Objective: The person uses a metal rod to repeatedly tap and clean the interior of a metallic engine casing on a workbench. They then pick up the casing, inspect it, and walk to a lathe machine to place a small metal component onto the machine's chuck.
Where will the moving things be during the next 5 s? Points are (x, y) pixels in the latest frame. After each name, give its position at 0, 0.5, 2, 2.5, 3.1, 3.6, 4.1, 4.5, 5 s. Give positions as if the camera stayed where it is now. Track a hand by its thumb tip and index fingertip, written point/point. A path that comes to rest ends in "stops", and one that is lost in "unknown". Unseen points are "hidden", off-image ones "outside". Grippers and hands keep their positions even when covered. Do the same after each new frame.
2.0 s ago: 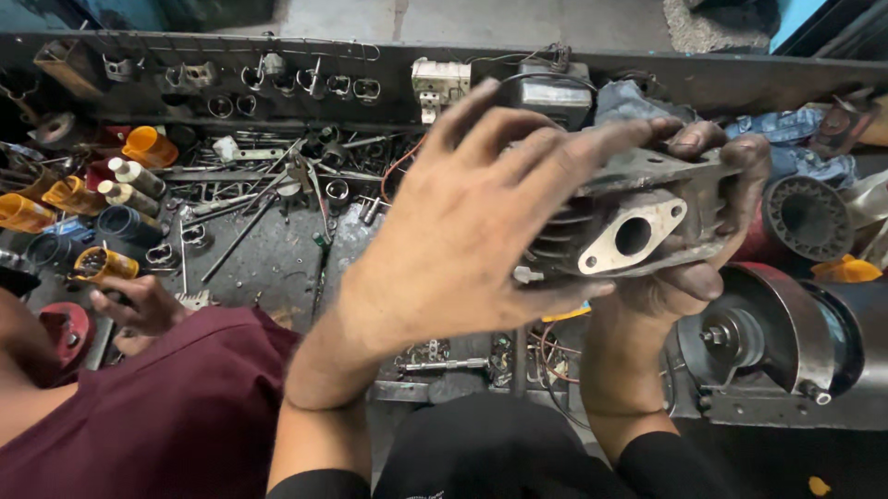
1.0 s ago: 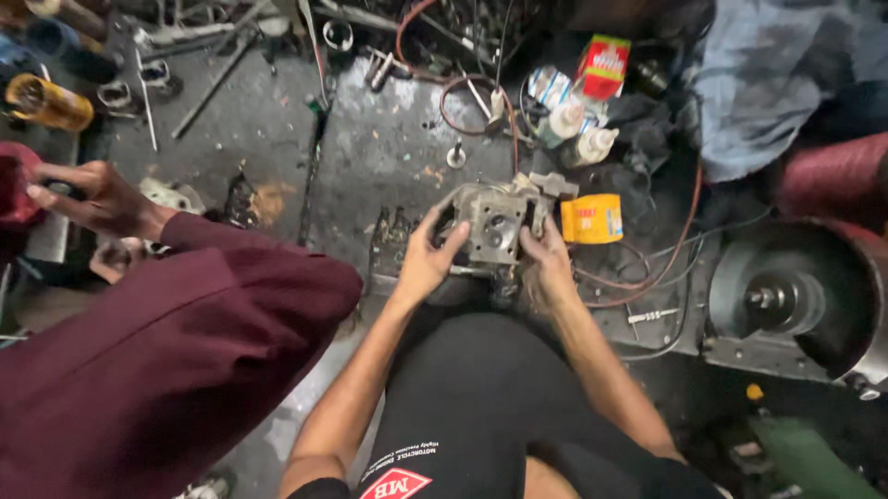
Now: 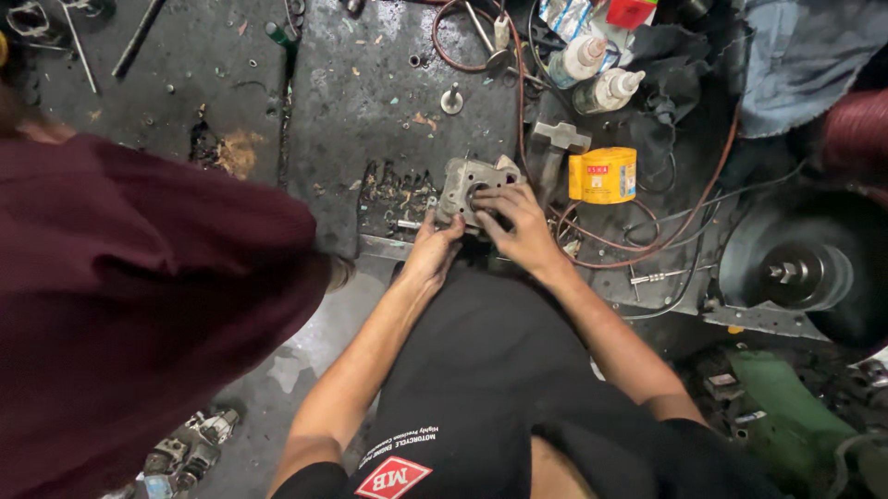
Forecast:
left hand: (463, 221)/(454, 202) (463, 220)/(447, 202) (470, 221)/(453, 198) (467, 225)/(454, 203) (466, 221)/(455, 197) (464, 225)/(451, 198) (471, 220)/(453, 192) (459, 200)/(435, 198) (449, 176)/(462, 179)
right hand: (481, 215)/(479, 200) (482, 216)/(486, 200) (489, 218)/(493, 204) outside/(884, 159) (501, 196)/(519, 186) (485, 206)/(499, 202) (532, 192)/(536, 162) (679, 158)/(684, 142) (585, 144)/(568, 162)

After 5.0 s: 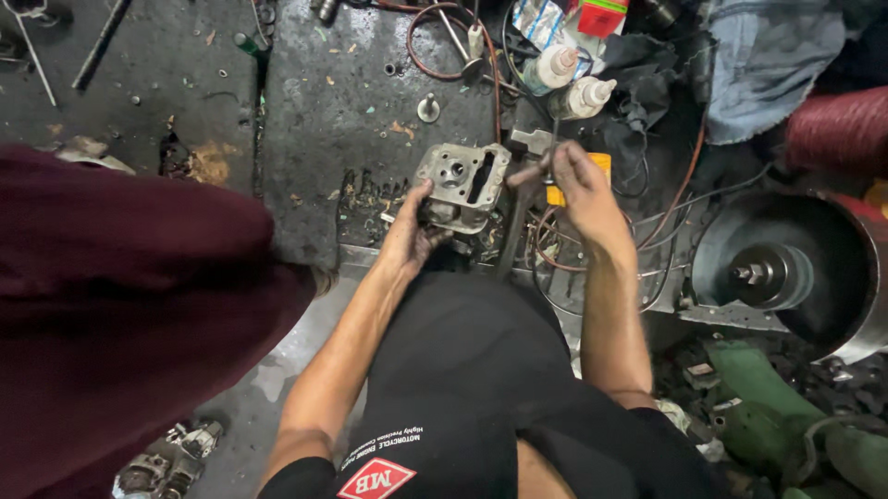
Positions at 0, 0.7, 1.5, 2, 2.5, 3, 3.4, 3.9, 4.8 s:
metal engine cylinder head: (461, 187) (509, 260) (537, 277) (522, 270) (524, 289) (538, 295) (547, 306) (552, 321) (469, 200)
thin metal rod: (555, 139) (636, 196) (659, 227) (635, 218) (635, 240) (651, 230) (668, 233) hidden hidden
left hand: (426, 185)/(440, 187) (455, 255)/(489, 250) (478, 278)/(507, 246) (466, 264)/(503, 233) (481, 305)/(490, 262) (490, 345)/(496, 261) (486, 364)/(503, 267) (468, 359)/(512, 265) (450, 198)/(433, 174)
right hand: (559, 154)/(543, 171) (587, 234)/(595, 212) (631, 311)/(622, 234) (594, 254)/(595, 229) (598, 287)/(597, 243) (604, 277)/(615, 235) (634, 298)/(633, 244) (655, 336)/(650, 283) (498, 135)/(504, 123)

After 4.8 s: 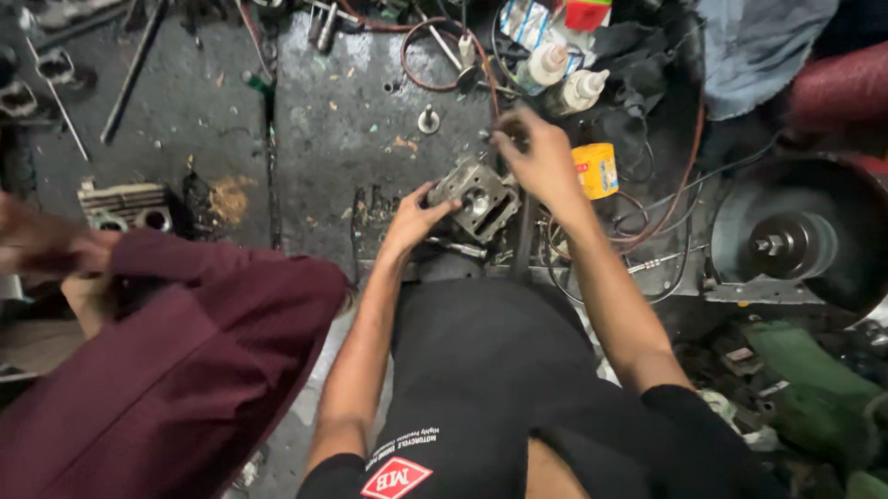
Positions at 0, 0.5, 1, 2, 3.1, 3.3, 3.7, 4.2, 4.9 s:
thin metal rod: hidden hidden hidden (451, 216) (463, 244) (469, 246) (485, 220) (461, 255) (436, 239)
small metal valve guide sleeve: hidden hidden hidden (470, 214) (424, 222) (451, 231) (462, 232) (416, 222) (392, 214)
left hand: (458, 203)/(440, 183) (437, 212)/(428, 193) (458, 199)/(454, 181) (492, 226)/(508, 179) (438, 225)/(443, 222) (462, 233)/(465, 231) (458, 226)/(459, 237) (438, 234)/(432, 231) (414, 229)/(403, 220)
right hand: (497, 136)/(501, 125) (536, 115)/(541, 106) (593, 116)/(601, 109) (497, 227)/(500, 210) (489, 256)/(483, 255) (490, 254)/(482, 254) (489, 248)/(476, 245) (490, 267)/(478, 262) (482, 251)/(464, 252)

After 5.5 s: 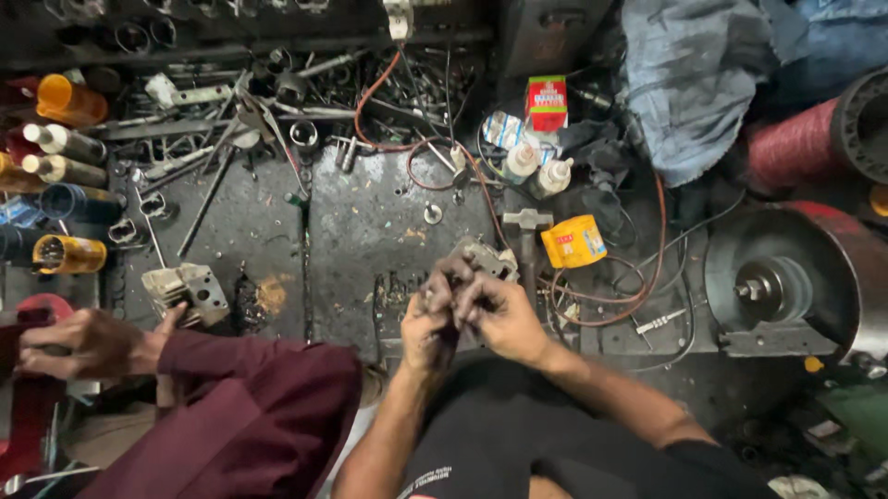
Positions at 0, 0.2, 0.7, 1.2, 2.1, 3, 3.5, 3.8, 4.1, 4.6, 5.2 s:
thin metal rod: (455, 305) (447, 306) (453, 293) (477, 278) (476, 288) (481, 298) (484, 316) (523, 312) (607, 326) (669, 247) (718, 184)
small metal valve guide sleeve: (441, 295) (416, 292) (385, 275) (432, 265) (443, 286) (465, 295) (439, 301) (516, 309) (605, 333) hidden hidden
left hand: (442, 317)/(434, 310) (425, 309)/(417, 306) (398, 287)/(388, 282) (435, 274)/(439, 254) (438, 294)/(450, 271) (482, 305)/(469, 278) (468, 281)/(463, 281) (531, 306)/(529, 276) (590, 329)/(614, 309) (611, 420)/(614, 395) (675, 173)/(640, 181)
right hand: (465, 310)/(465, 309) (465, 320)/(471, 312) (494, 308)/(483, 307) (506, 277)/(507, 293) (522, 302)/(519, 298) (498, 314)/(497, 322) (513, 338)/(505, 343) (548, 322)/(540, 331) (586, 291)/(626, 285) (598, 179)/(613, 167) (690, 210)/(693, 204)

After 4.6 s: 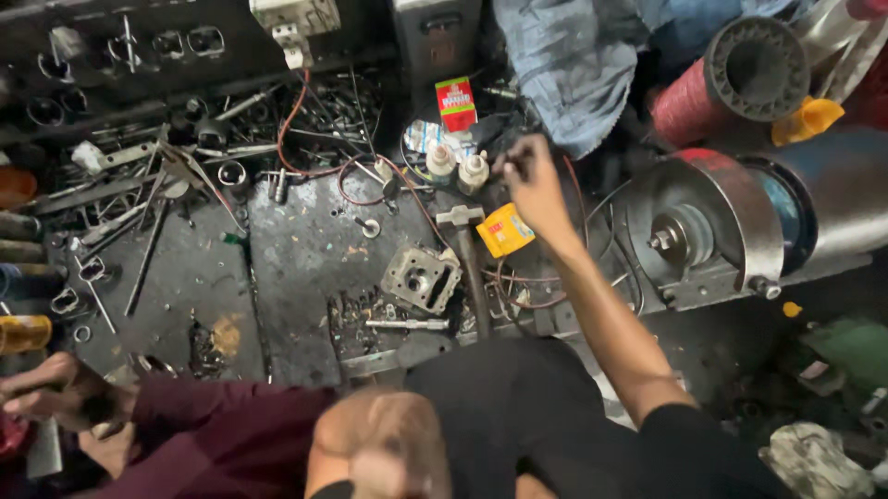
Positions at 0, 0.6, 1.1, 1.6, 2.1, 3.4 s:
thin metal rod: (559, 211) (609, 147) (575, 128) (545, 111) hidden (519, 252)
left hand: (506, 378)/(506, 354) (573, 144)/(547, 159) (543, 119)/(540, 115) (549, 140)/(544, 127) (550, 146)/(557, 138) (476, 235)/(479, 219)
right hand: (499, 163)/(508, 148) (591, 176)/(592, 170) (584, 110)/(581, 112) (564, 127)/(560, 127) (581, 135)/(570, 129) (554, 273)/(547, 268)

